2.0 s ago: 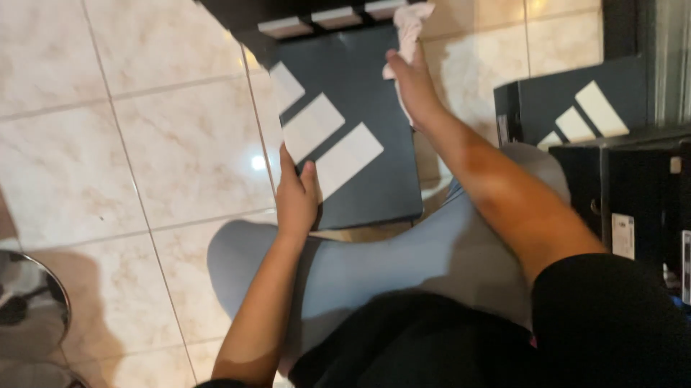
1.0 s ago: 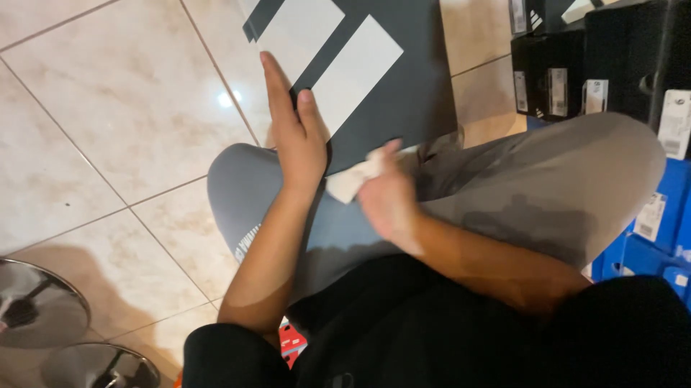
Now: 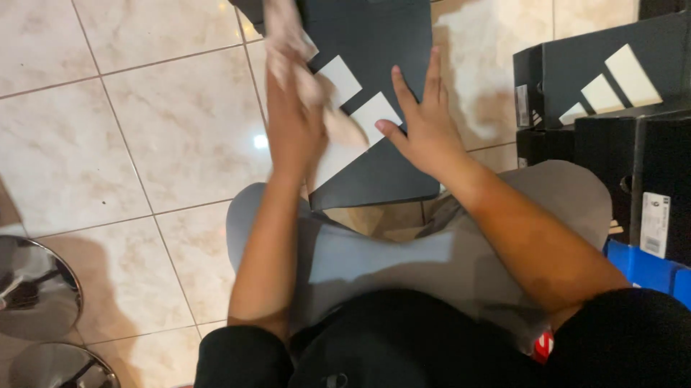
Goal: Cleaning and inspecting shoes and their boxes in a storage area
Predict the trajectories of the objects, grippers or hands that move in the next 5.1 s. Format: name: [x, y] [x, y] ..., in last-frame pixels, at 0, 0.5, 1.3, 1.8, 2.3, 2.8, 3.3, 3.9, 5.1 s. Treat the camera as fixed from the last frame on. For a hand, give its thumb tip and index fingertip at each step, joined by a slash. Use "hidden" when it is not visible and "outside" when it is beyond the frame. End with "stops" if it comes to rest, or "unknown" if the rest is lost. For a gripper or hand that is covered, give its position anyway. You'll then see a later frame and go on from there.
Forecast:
pale pink cloth: [308, 75] [330, 192] [319, 34] [331, 203] [535, 44] [544, 65] [518, 114] [448, 21] [259, 139]
black Adidas shoebox: [367, 102] [360, 114] [381, 136] [365, 124] [422, 112] [430, 107] [426, 102] [417, 112] [344, 117]
left hand: [316, 90]/[290, 51] [302, 170]/[319, 183] [363, 66]/[361, 27] [310, 182]/[315, 177] [536, 78]/[537, 6] [550, 83]/[563, 20] [504, 119]/[540, 79] [457, 54]/[460, 27] [260, 124]/[236, 123]
right hand: [378, 120]/[394, 68] [387, 134]/[412, 57] [390, 147]/[419, 79] [386, 141]/[420, 74] [491, 89]/[498, 71] [519, 102]/[519, 85] [515, 143]/[506, 124] [488, 93]/[464, 82] [391, 53]/[388, 1]

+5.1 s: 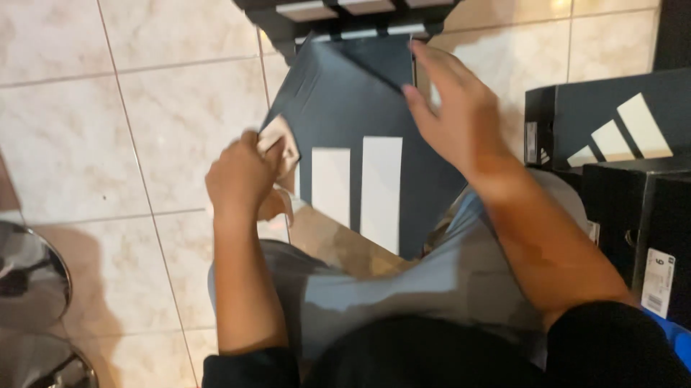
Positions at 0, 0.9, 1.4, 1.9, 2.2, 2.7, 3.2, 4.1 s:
pale pink cloth: [276, 156] [264, 246] [448, 173] [618, 122] [629, 131] [611, 140] [565, 89] [373, 152]
black Adidas shoebox: [362, 145] [386, 152] [659, 45] outside outside outside outside outside
left hand: [280, 143]/[256, 138] [272, 206]/[281, 196] [489, 81]/[394, 142] [630, 74]/[602, 109] [643, 95]/[612, 120] [628, 101]/[583, 117] [577, 62]/[552, 72] [299, 229]/[297, 236]
right hand: [415, 92]/[418, 46] [475, 97]/[468, 86] unknown

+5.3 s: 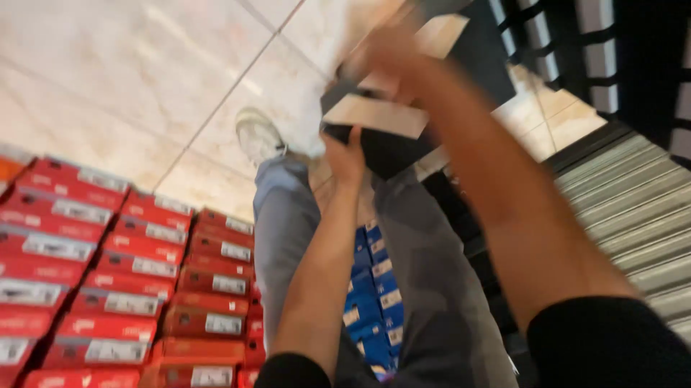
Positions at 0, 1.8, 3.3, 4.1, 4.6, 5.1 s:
pale pink cloth: [373, 48] [442, 47] [372, 181] [491, 82] [577, 131] [542, 120]
black Adidas shoebox: [416, 92] [407, 97] [435, 91] [453, 82] [450, 109] [448, 122]
left hand: [358, 131]/[329, 125] [348, 126]/[325, 119] [386, 147]/[366, 119] [472, 86]/[467, 83] [574, 151]/[588, 110] [532, 152]/[555, 117]
right hand: [372, 78]/[375, 74] [442, 97]/[458, 75] [380, 159]/[362, 159] [453, 136]/[485, 110] [534, 201]/[512, 186] [537, 204]/[514, 185]

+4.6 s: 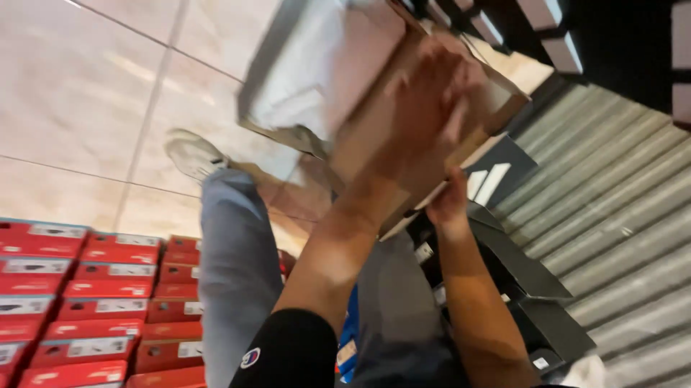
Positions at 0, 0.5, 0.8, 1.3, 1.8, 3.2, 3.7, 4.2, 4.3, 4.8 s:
pale pink cloth: [459, 92] [435, 87] [448, 147] [429, 162] [428, 173] [260, 123] [259, 155] [354, 283] [381, 297] [483, 250]
black Adidas shoebox: [362, 97] [366, 110] [374, 109] [380, 107] [386, 98] [320, 83] [337, 106] [450, 226] [481, 239] [568, 214]
left hand: [464, 112]/[462, 68] [439, 121]/[444, 82] [439, 180]/[467, 160] [424, 187]/[444, 177] [405, 197]/[433, 186] [268, 103]/[229, 58] [258, 120]/[245, 94] [369, 251]/[347, 221] [400, 272]/[375, 238] [510, 227]/[485, 218]
right hand: [468, 169]/[446, 158] [467, 171]/[443, 157] [469, 170]/[444, 153] [487, 163]/[459, 141] [495, 162]/[475, 139] [360, 84]/[390, 41] [392, 113]/[395, 108] [515, 222]/[520, 197] [543, 239]/[545, 212] [613, 223]/[608, 209]

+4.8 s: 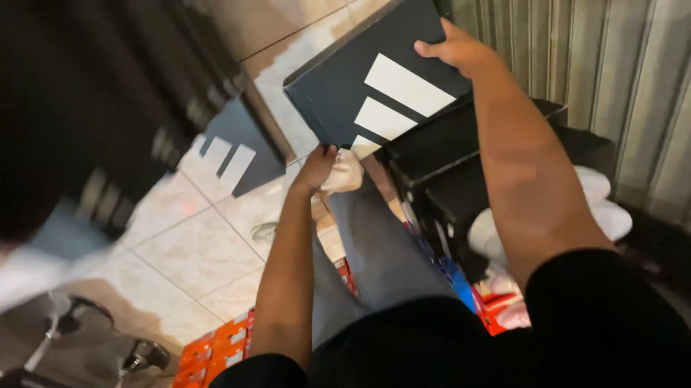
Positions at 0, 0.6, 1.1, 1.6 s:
pale pink cloth: [343, 172] [372, 130] [381, 130] [302, 159]
black Adidas shoebox: [378, 86] [418, 70] [421, 73] [431, 68]
left hand: [333, 148]/[334, 149] [372, 101]/[344, 90] [376, 108]/[355, 91] [294, 157]/[301, 165]
right hand: [418, 49]/[424, 30] [454, 53]/[458, 40] [462, 58]/[478, 35] [377, 68]/[380, 40]

